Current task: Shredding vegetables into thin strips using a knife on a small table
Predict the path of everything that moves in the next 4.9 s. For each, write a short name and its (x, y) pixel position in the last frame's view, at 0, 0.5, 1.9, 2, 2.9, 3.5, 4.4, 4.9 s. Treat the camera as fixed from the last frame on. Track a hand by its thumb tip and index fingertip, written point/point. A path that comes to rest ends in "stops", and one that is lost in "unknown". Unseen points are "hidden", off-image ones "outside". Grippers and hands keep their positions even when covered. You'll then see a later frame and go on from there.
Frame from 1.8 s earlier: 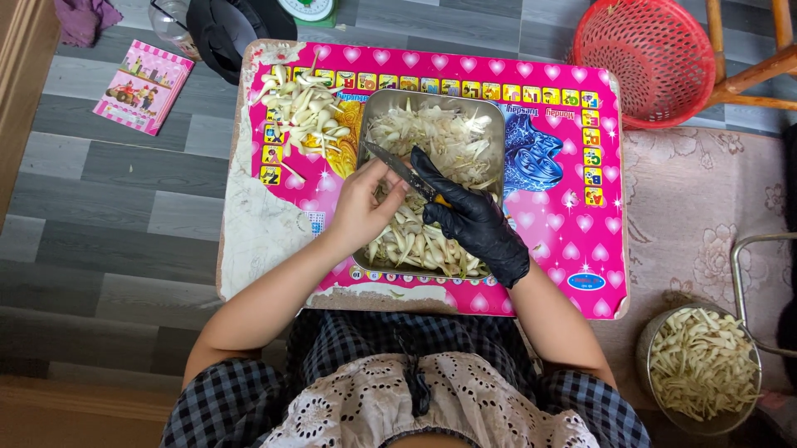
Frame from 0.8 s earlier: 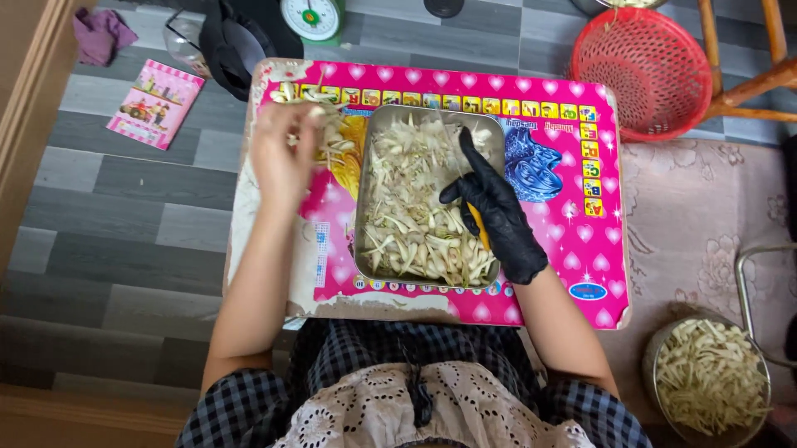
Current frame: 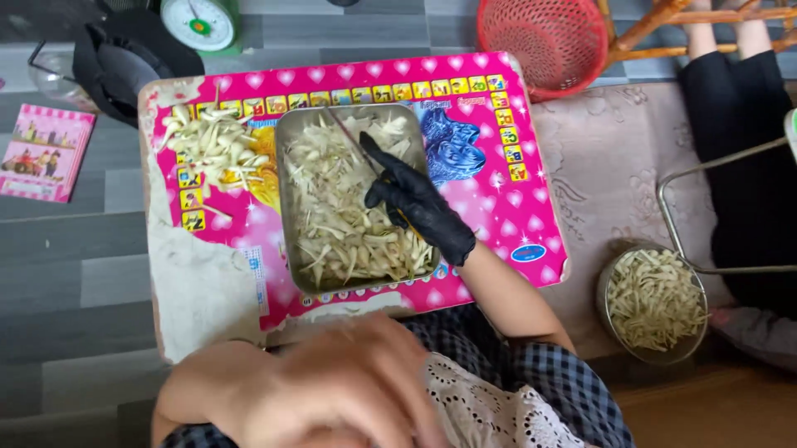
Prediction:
small knife with yellow handle: (377, 175) (377, 177) (397, 180) (392, 173) (364, 197) (348, 206) (355, 218) (370, 211)
pale slender vegetable piece: hidden hidden hidden hidden (333, 186) (335, 191) (339, 203) (336, 197)
left hand: (357, 445)/outside outside/(427, 447) (392, 349)/(400, 337) (357, 238)/(368, 225) (334, 198)/(334, 182) (334, 207)/(338, 183) (333, 208)/(338, 197) (337, 202)/(338, 197)
right hand: (375, 184)/(369, 139) (374, 189)/(370, 150) (392, 170)/(372, 141) (386, 173)/(371, 150) (370, 209)/(353, 166) (355, 222)/(336, 178) (366, 232)/(346, 192) (382, 221)/(359, 189)

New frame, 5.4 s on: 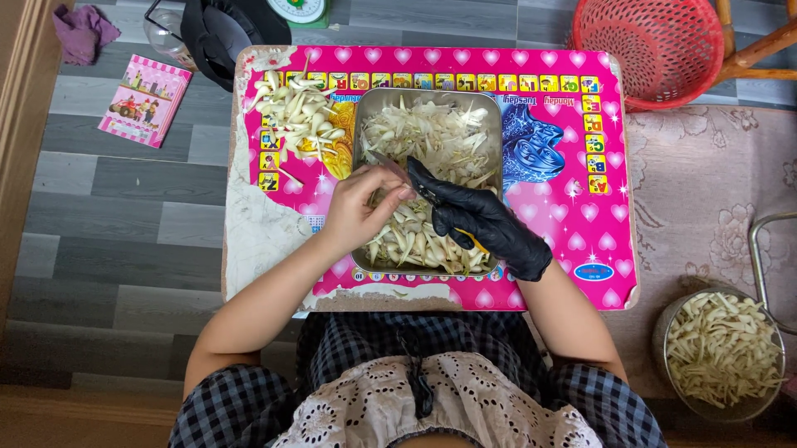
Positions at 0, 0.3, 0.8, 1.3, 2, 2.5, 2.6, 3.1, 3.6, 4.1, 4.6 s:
left hand: (406, 188)/(407, 185) (399, 185)/(405, 179) (398, 192)/(399, 191) (408, 192)/(402, 196) (404, 187)/(405, 179) (394, 189)/(392, 193) (393, 184)/(393, 184) (391, 185)/(399, 182) (404, 192)/(427, 188) (406, 191)/(418, 183) (413, 195)/(416, 190)
right hand: (439, 211)/(423, 178) (424, 217)/(410, 171) (427, 219)/(416, 176) (432, 207)/(425, 171) (439, 211)/(426, 170) (425, 219)/(413, 173) (423, 217)/(410, 176) (433, 214)/(420, 171) (445, 200)/(433, 159) (436, 211)/(425, 173) (434, 208)/(421, 174)

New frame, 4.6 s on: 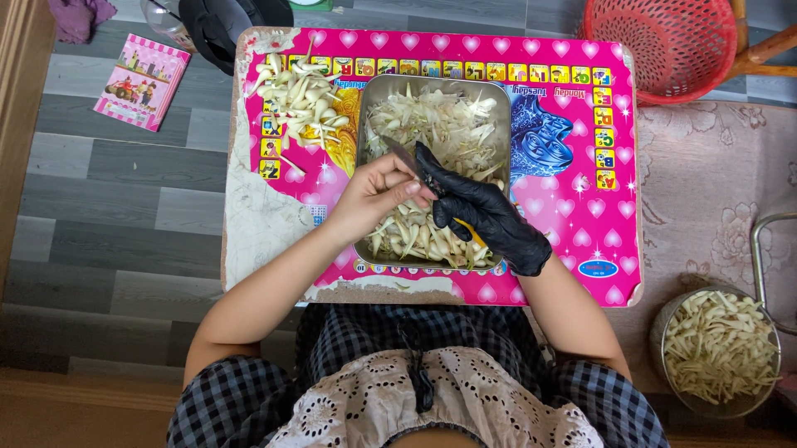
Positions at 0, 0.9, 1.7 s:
small knife with yellow handle: (433, 188) (437, 196) (450, 189)
left hand: (418, 186)/(422, 180) (420, 186)/(418, 175) (412, 176)/(410, 168)
right hand: (440, 200)/(427, 163) (444, 200)/(422, 169) (457, 196)/(429, 143)

